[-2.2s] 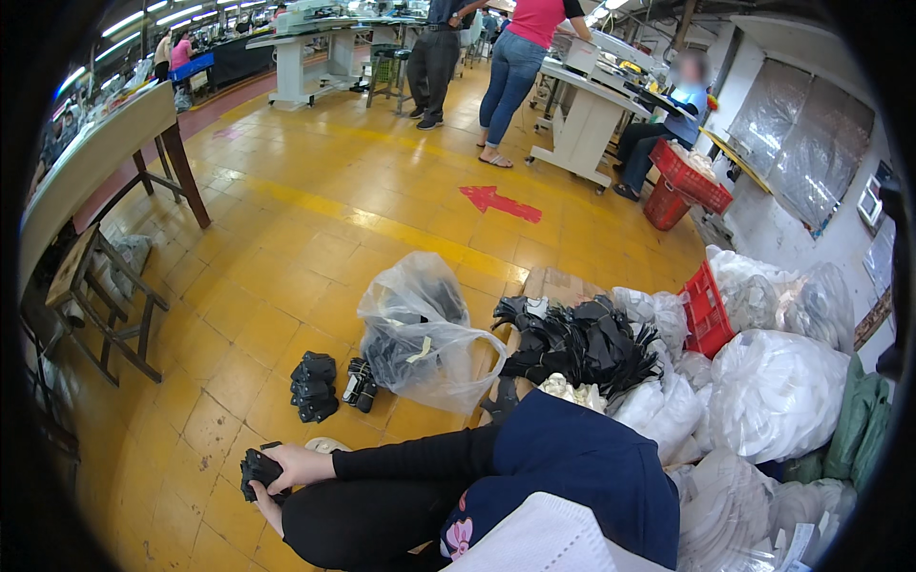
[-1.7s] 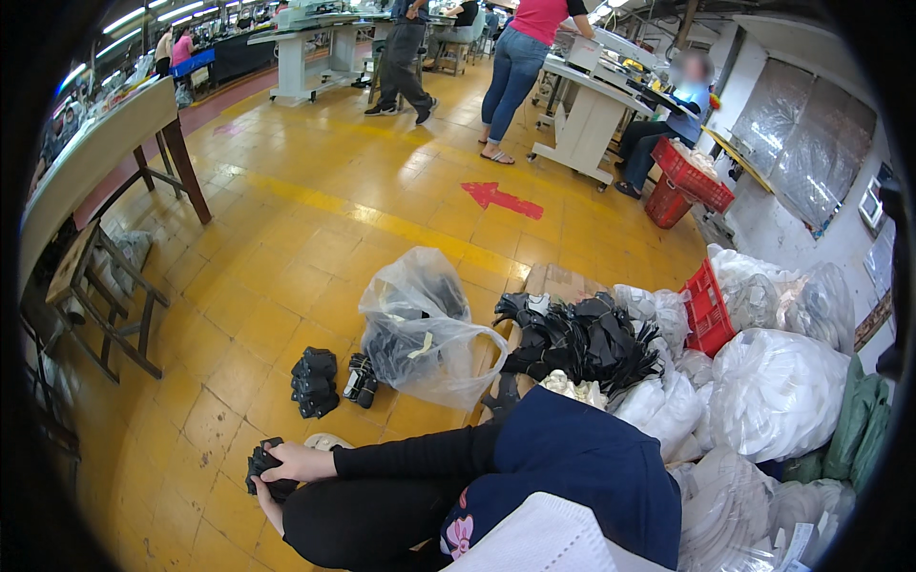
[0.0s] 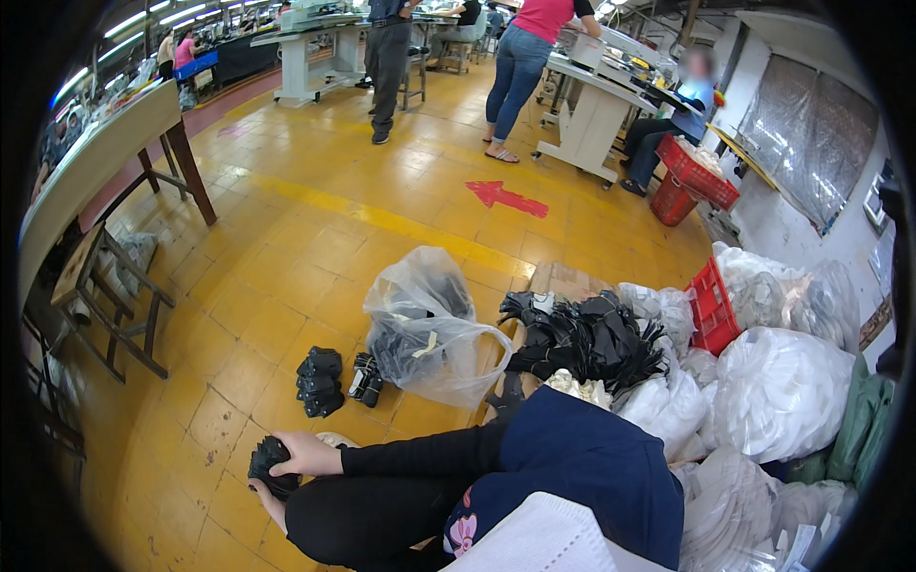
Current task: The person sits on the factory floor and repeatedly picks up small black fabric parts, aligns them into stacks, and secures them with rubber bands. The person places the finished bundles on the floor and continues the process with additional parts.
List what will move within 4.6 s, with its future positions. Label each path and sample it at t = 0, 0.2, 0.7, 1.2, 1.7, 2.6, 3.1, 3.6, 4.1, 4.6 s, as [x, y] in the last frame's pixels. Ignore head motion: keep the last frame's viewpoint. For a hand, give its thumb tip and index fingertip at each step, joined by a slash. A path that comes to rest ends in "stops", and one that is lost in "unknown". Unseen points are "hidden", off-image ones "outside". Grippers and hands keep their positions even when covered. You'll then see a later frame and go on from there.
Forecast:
thick stack of black fabric parts: [270, 466] [273, 468] [269, 462] [267, 477] [267, 500] stops
left hand: [248, 477]/[265, 456] [253, 476]/[270, 459] [261, 478]/[270, 468] [276, 471]/[252, 461] [278, 488]/[257, 488] [275, 490]/[254, 497] stops
right hand: [275, 471]/[270, 439] [275, 473]/[268, 449] [283, 480]/[257, 450] [284, 480]/[248, 446] [270, 484]/[262, 476] [265, 486]/[253, 478] [266, 480]/[258, 476] [264, 476]/[255, 471] [266, 480]/[261, 476] [266, 485]/[258, 480]

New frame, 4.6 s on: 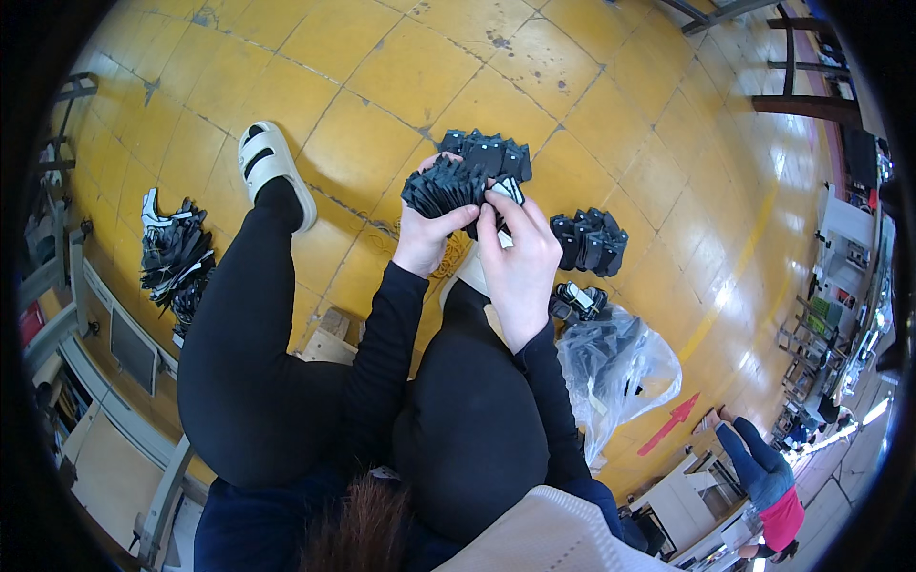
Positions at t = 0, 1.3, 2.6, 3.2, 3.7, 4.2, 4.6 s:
thick stack of black fabric parts: [444, 189] [406, 183] [406, 183] [401, 184] [392, 182] [401, 183] [402, 183]
small bunch of black fabric parts: [505, 194] [531, 202] [511, 160] hidden hidden hidden hidden
left hand: [475, 210]/[453, 158] [410, 181]/[410, 154] [412, 181]/[417, 159] [403, 183]/[405, 158] [392, 179]/[392, 153] [403, 179]/[403, 153] [403, 179]/[403, 154]
right hand: [487, 212]/[496, 195] [518, 208]/[529, 230] [506, 168]/[524, 146] [408, 187]/[411, 162] [566, 238]/[573, 231] [586, 259]/[602, 259] [595, 263]/[597, 264]

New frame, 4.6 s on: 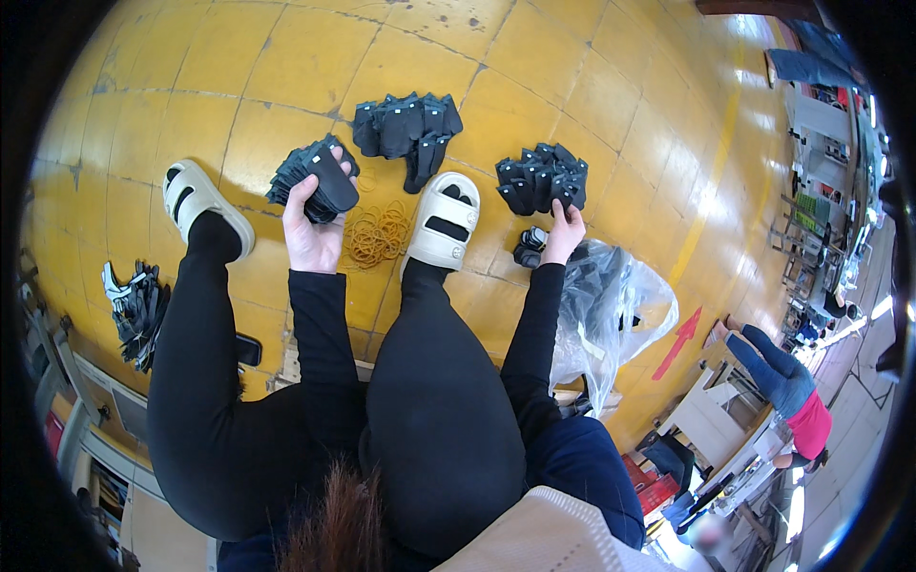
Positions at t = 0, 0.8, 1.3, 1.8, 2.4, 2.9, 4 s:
thick stack of black fabric parts: [313, 180] [313, 182] [313, 183] [314, 183] [284, 187] [270, 195] [286, 188]
small bunch of black fabric parts: hidden [544, 189] [550, 198] [550, 199] [484, 170] [340, 155] [340, 155]
left hand: [310, 177]/[309, 149] [307, 178]/[311, 151] [308, 179]/[308, 152] [310, 178]/[317, 152] [272, 187]/[279, 157] [248, 200]/[258, 167] [269, 190]/[278, 160]
right hand: [557, 201]/[560, 202] [532, 200]/[543, 200] [540, 202]/[561, 194] [538, 199]/[553, 200] [473, 180]/[471, 170] [355, 173]/[354, 166] [438, 158]/[449, 145]

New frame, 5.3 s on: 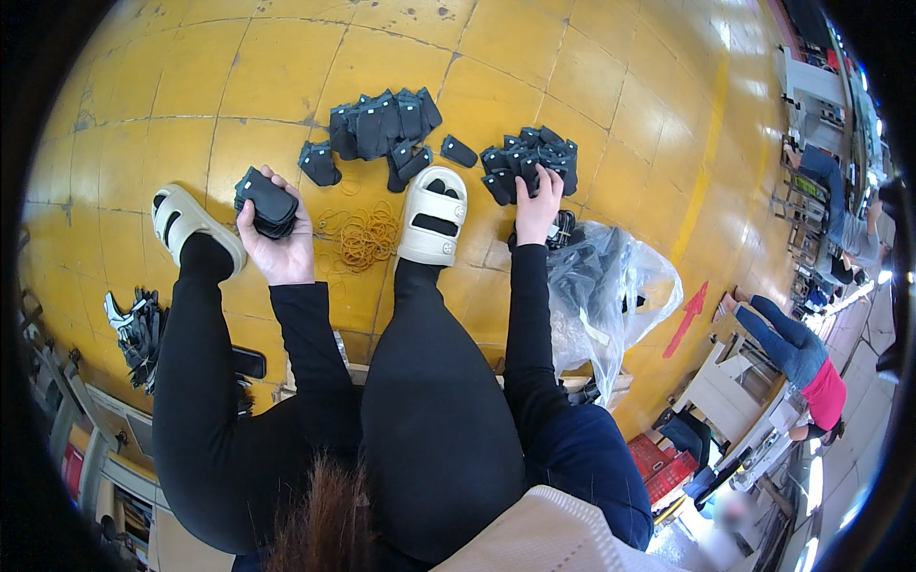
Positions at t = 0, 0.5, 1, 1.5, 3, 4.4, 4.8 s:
thick stack of black fabric parts: hidden [269, 203] [273, 201] [282, 196] [280, 199] [292, 196] [327, 193]
black fabric part: [458, 150] [458, 148] [459, 151] [420, 120] [411, 118] hidden hidden
right hand: [524, 179]/[539, 167] [462, 158]/[472, 148] [461, 158]/[469, 152] [417, 128]/[419, 126] [417, 180]/[422, 178] [401, 172]/[406, 155] [365, 194]/[366, 180]

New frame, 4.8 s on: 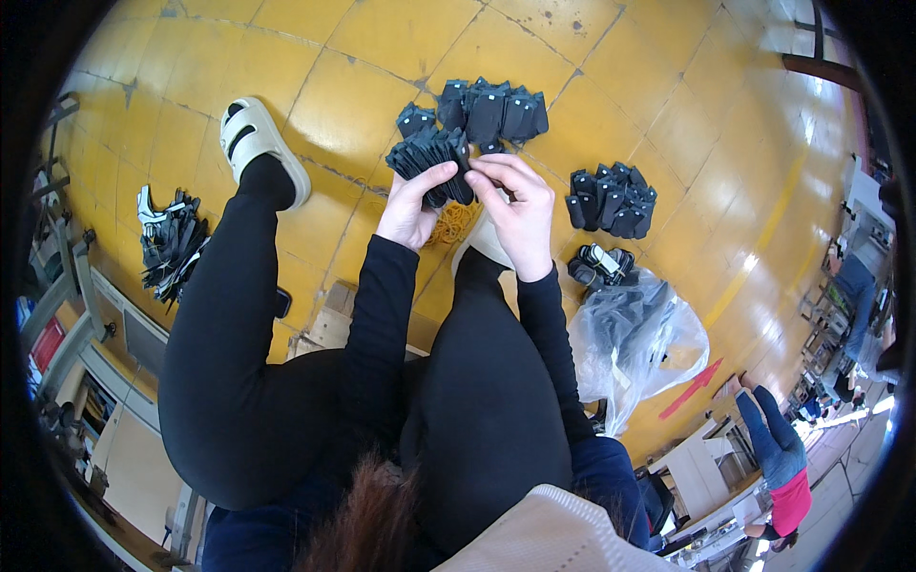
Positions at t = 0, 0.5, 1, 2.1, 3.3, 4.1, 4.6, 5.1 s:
thick stack of black fabric parts: [431, 162] [443, 163] [445, 163] [465, 175] [474, 176] [466, 168] [464, 168] [453, 171]
small bunch of black fabric parts: hidden [493, 153] [501, 163] [523, 179] [622, 204] hidden hidden hidden
left hand: [450, 167]/[448, 145] [468, 172]/[462, 144] [468, 168]/[457, 138] [491, 193]/[488, 168] [486, 179]/[492, 161] [491, 176]/[489, 156] [491, 182]/[488, 156] [475, 177]/[469, 150]
right hand: [472, 176]/[477, 163] [489, 176]/[492, 174] [498, 180]/[506, 159] [509, 206]/[516, 189] [608, 213]/[623, 202] [504, 193]/[509, 182] [504, 192]/[506, 185] [512, 182]/[513, 174]

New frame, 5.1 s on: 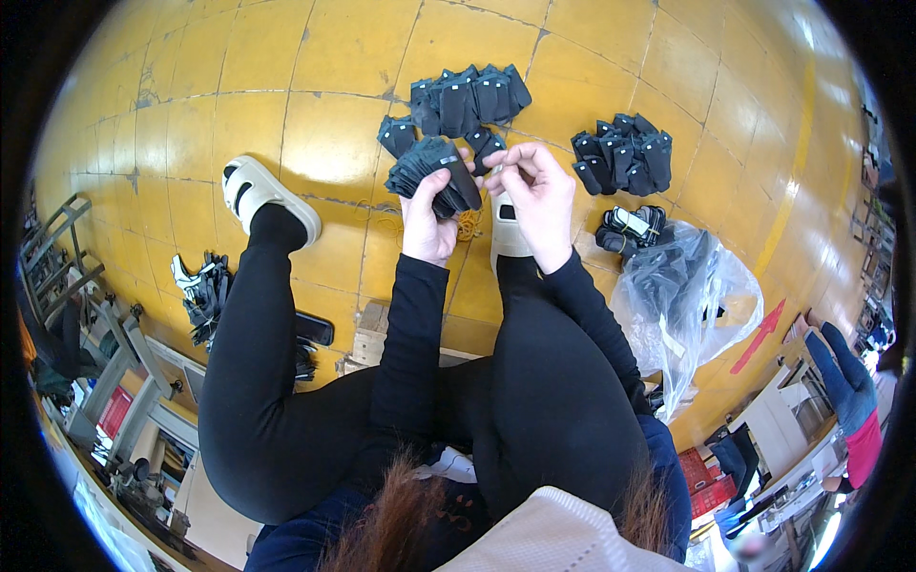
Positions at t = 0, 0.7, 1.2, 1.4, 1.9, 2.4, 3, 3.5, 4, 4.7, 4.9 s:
thick stack of black fabric parts: [434, 174] [426, 171] [420, 170] [415, 171] [426, 178] [410, 179] [393, 177] [416, 174] [448, 172] stops
black fabric part with gray backing: hidden [486, 136] [456, 140] [451, 139] [464, 156] [451, 154] [442, 164] hidden hidden hidden hidden
left hand: [456, 174]/[445, 148] [441, 165]/[431, 145] [432, 163]/[425, 145] [430, 163]/[424, 146] [445, 171]/[445, 161] [418, 164]/[424, 154] [391, 163]/[402, 148] [429, 177]/[427, 148] [477, 187]/[470, 161] stops
right hand: [494, 169]/[493, 160] [497, 159]/[496, 143] [459, 180]/[463, 149] [457, 170]/[457, 149] [466, 182]/[468, 165] [503, 150]/[508, 154] [450, 168]/[447, 158] [511, 166]/[498, 146] [482, 182]/[485, 169] [496, 179]/[501, 165] [492, 183]/[499, 171]

